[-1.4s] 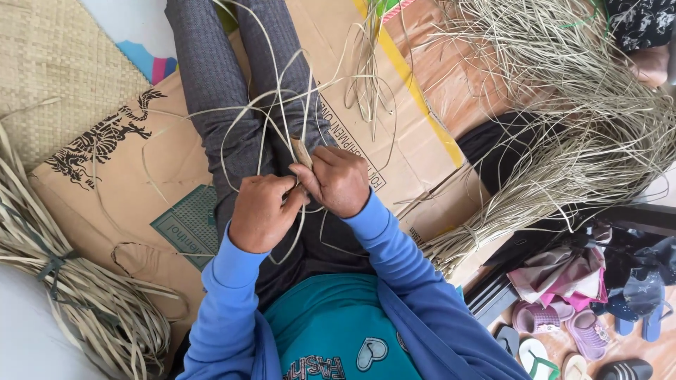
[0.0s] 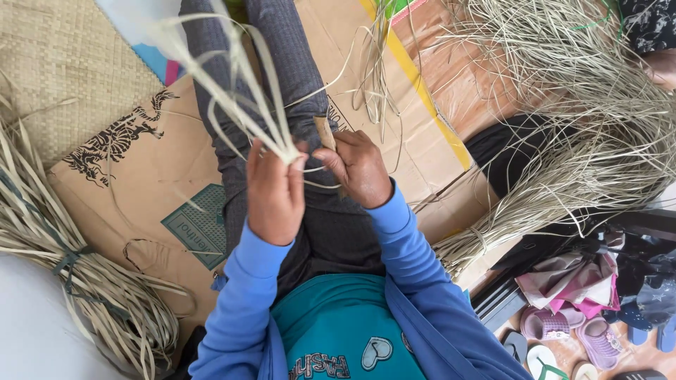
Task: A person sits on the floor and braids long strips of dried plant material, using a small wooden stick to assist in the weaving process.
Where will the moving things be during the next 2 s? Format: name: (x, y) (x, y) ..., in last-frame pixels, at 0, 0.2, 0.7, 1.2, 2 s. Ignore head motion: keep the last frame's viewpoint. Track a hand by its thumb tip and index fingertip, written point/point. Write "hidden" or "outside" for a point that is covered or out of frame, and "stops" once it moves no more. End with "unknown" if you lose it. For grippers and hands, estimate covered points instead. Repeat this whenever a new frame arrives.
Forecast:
small wooden stick: (328, 142) (325, 143) (359, 116) (411, 142) (331, 156)
small bunch of dried plant strips: (248, 100) (290, 106) (270, 148) (269, 111) (283, 95)
left hand: (300, 159)/(298, 148) (318, 165)/(309, 168) (197, 232)/(205, 245) (295, 176)/(301, 159) (319, 185)/(319, 190)
right hand: (314, 151)/(330, 166) (310, 154)/(332, 164) (347, 126)/(365, 144) (416, 129)/(389, 138) (316, 168)/(333, 175)

